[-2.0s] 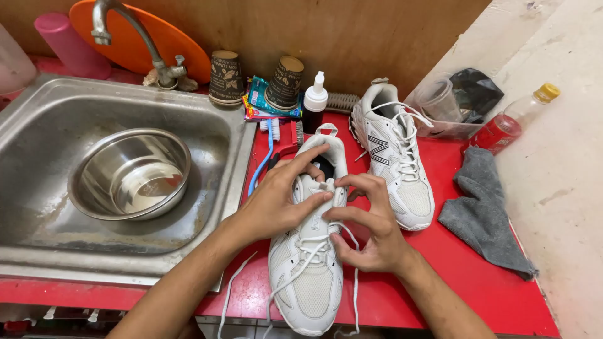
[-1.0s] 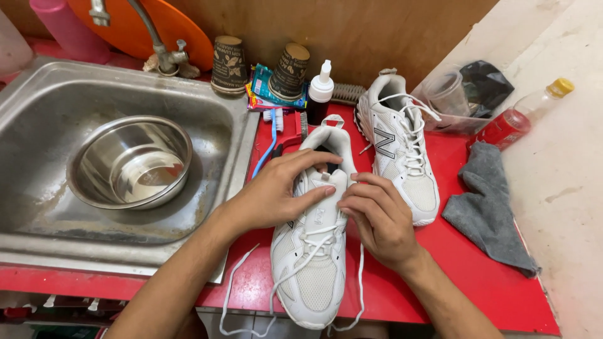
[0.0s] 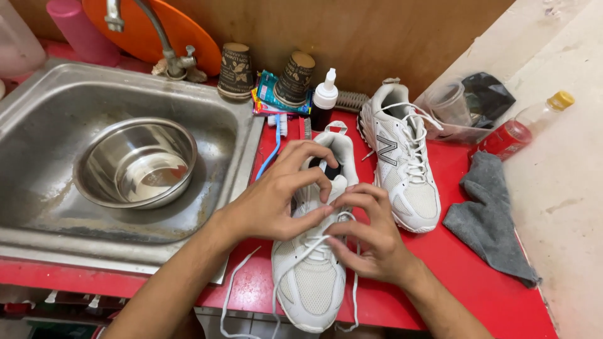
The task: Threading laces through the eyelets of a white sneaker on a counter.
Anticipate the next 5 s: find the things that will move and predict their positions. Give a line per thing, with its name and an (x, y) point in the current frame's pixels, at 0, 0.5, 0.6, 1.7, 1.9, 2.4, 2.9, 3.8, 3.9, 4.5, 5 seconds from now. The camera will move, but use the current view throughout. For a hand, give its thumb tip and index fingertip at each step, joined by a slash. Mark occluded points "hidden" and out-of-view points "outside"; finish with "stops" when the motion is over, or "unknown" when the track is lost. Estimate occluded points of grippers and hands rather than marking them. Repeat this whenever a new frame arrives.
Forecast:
white sneaker: (311, 240) (315, 238) (314, 241) (315, 232) (315, 232) (316, 237) (320, 239) (311, 238) (315, 243) (322, 244) (323, 240)
white shoelace: (318, 243) (348, 223) (352, 219) (319, 225) (326, 236) (321, 240) (322, 243) (284, 243) (290, 241) (290, 242) (294, 238)
left hand: (333, 208)/(321, 201) (342, 225)/(343, 218) (343, 223)/(343, 215) (288, 140)/(295, 131) (310, 158)/(317, 148) (281, 235)/(308, 223) (305, 247)/(312, 242) (270, 203)/(269, 199) (281, 210)/(281, 203) (295, 202)/(301, 193) (289, 205)/(290, 201)
right hand: (325, 238)/(330, 232) (379, 215)/(372, 220) (390, 210)/(391, 218) (332, 231)/(335, 227) (353, 226)/(345, 229) (321, 209)/(312, 198) (314, 213)/(302, 204) (301, 196)/(304, 193) (308, 203)/(308, 201) (311, 197)/(302, 199) (313, 188)/(305, 193)

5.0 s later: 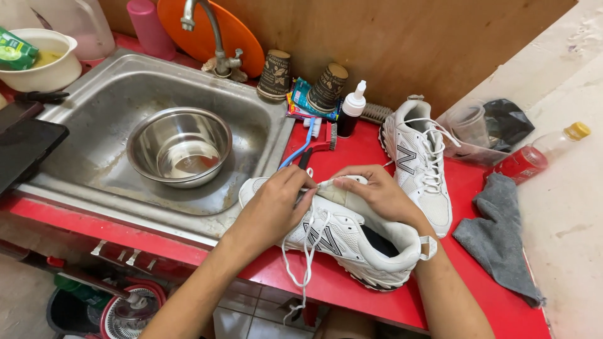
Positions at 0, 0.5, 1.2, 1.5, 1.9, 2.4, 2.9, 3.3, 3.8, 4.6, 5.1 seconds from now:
white shoelace: (312, 221) (310, 225) (307, 229) (309, 235) (308, 234) (305, 223) (309, 224) (307, 220) (305, 217) (312, 232) (312, 249)
left hand: (311, 192)/(312, 188) (311, 194)/(309, 194) (310, 196)/(314, 193) (313, 194)/(316, 189) (310, 200)/(312, 193) (305, 201)/(313, 196) (308, 198)/(311, 190) (308, 199)/(306, 184) (307, 199)/(307, 174) (323, 197)/(327, 199) (358, 185)/(361, 183)
right hand: (334, 180)/(326, 184) (333, 182)/(325, 185) (332, 183)/(325, 187) (330, 186)/(323, 190) (329, 189)/(321, 192) (329, 191)/(319, 200) (329, 191)/(320, 202) (333, 193)/(320, 195) (335, 195)/(322, 190) (331, 192)/(325, 188) (336, 200)/(335, 199)

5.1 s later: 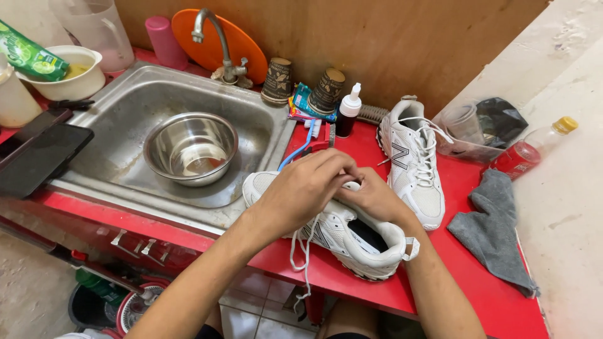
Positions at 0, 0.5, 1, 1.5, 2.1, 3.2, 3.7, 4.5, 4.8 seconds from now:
white sneaker: (330, 222) (331, 224) (328, 228) (335, 225) (332, 225) (325, 227) (334, 210) (337, 201) (335, 200)
white shoelace: (305, 234) (306, 222) (321, 231) (316, 204) (318, 192) (346, 180) (347, 186) (339, 212) (339, 211)
left hand: (347, 176)/(350, 174) (325, 185)/(322, 189) (470, 146)/(486, 128) (331, 163)/(348, 155) (324, 180)/(334, 181) (338, 194)/(345, 190) (329, 174)/(337, 170) (345, 160)/(352, 159) (342, 165)/(347, 163)
right hand: (331, 192)/(330, 192) (329, 192)/(325, 187) (334, 197)/(329, 193) (328, 194)/(322, 187) (338, 179)/(337, 177) (399, 139)/(391, 140) (374, 149)/(368, 173) (335, 208)/(336, 207) (332, 217)/(333, 206)

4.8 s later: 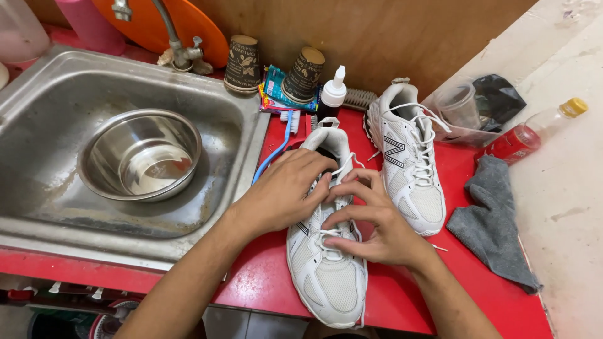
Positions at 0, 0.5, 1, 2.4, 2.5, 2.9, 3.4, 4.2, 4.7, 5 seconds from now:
white sneaker: (327, 234) (325, 229) (330, 229) (341, 234) (341, 234) (341, 234) (341, 234) (341, 234) (343, 222) (342, 222)
white shoelace: (330, 234) (329, 231) (331, 240) (344, 217) (349, 208) (347, 175) (359, 210) (344, 226) stops
left hand: (330, 178)/(335, 171) (331, 188)/(333, 179) (340, 184)/(350, 174) (347, 190)/(346, 185) (330, 181)/(333, 177) (276, 148)/(290, 135) (369, 229)/(372, 183) (347, 203)/(352, 192) (340, 207)/(351, 202) (336, 204)/(342, 199)
right hand: (322, 242)/(323, 229) (340, 207)/(333, 208) (319, 219)/(327, 206) (364, 175)/(358, 169) (372, 167)/(367, 161) (409, 158)/(380, 166) (355, 196)/(370, 156) (343, 185)/(343, 180) (366, 176)/(365, 174) (365, 175)/(364, 173)

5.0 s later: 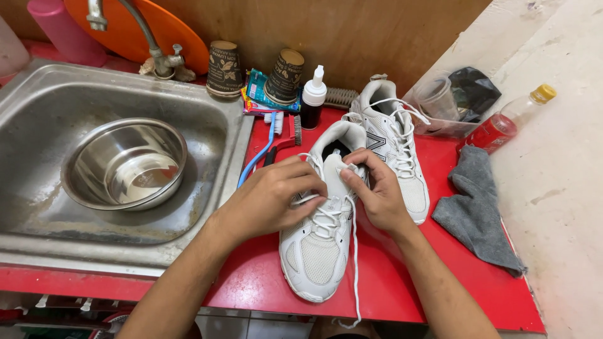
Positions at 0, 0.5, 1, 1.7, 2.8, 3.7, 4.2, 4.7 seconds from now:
white sneaker: (321, 215) (323, 214) (320, 217) (321, 216) (321, 216) (329, 219) (326, 226) (325, 226)
white shoelace: (326, 217) (326, 218) (326, 221) (336, 205) (340, 203) (338, 216) (336, 222) (332, 227)
left hand: (319, 200)/(324, 194) (323, 203)/(333, 193) (328, 211)/(336, 183) (322, 211)/(335, 184) (325, 204)/(341, 162) (343, 169)/(340, 166) (341, 172)/(349, 156) (342, 174)/(352, 153)
right hand: (346, 170)/(345, 168) (343, 171)/(342, 168) (332, 213)/(344, 199) (404, 151)/(401, 151) (406, 161)/(410, 172) (353, 199)/(363, 209) (348, 190)/(354, 178) (335, 208)/(347, 206)

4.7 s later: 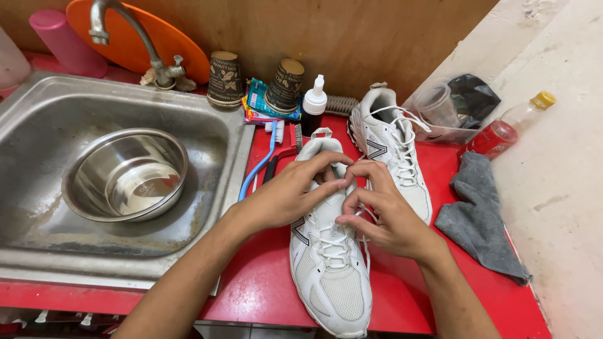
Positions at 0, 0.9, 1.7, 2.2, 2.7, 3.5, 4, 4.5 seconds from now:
white shoelace: (335, 237) (356, 225) (353, 220) (347, 227) (344, 229) (338, 227) (338, 227) (333, 221)
left hand: (344, 185)/(355, 163) (362, 217)/(377, 165) (343, 179)/(351, 166) (352, 191)/(357, 185) (341, 217)/(338, 206) (321, 163)/(319, 160) (337, 212)/(344, 190) (299, 131)/(300, 135)
right hand: (338, 218)/(350, 216) (379, 191)/(374, 194) (408, 181)/(401, 190) (352, 196)/(354, 187) (360, 213)/(361, 208) (365, 197)/(347, 196) (351, 226)/(350, 214) (353, 223)/(358, 217)

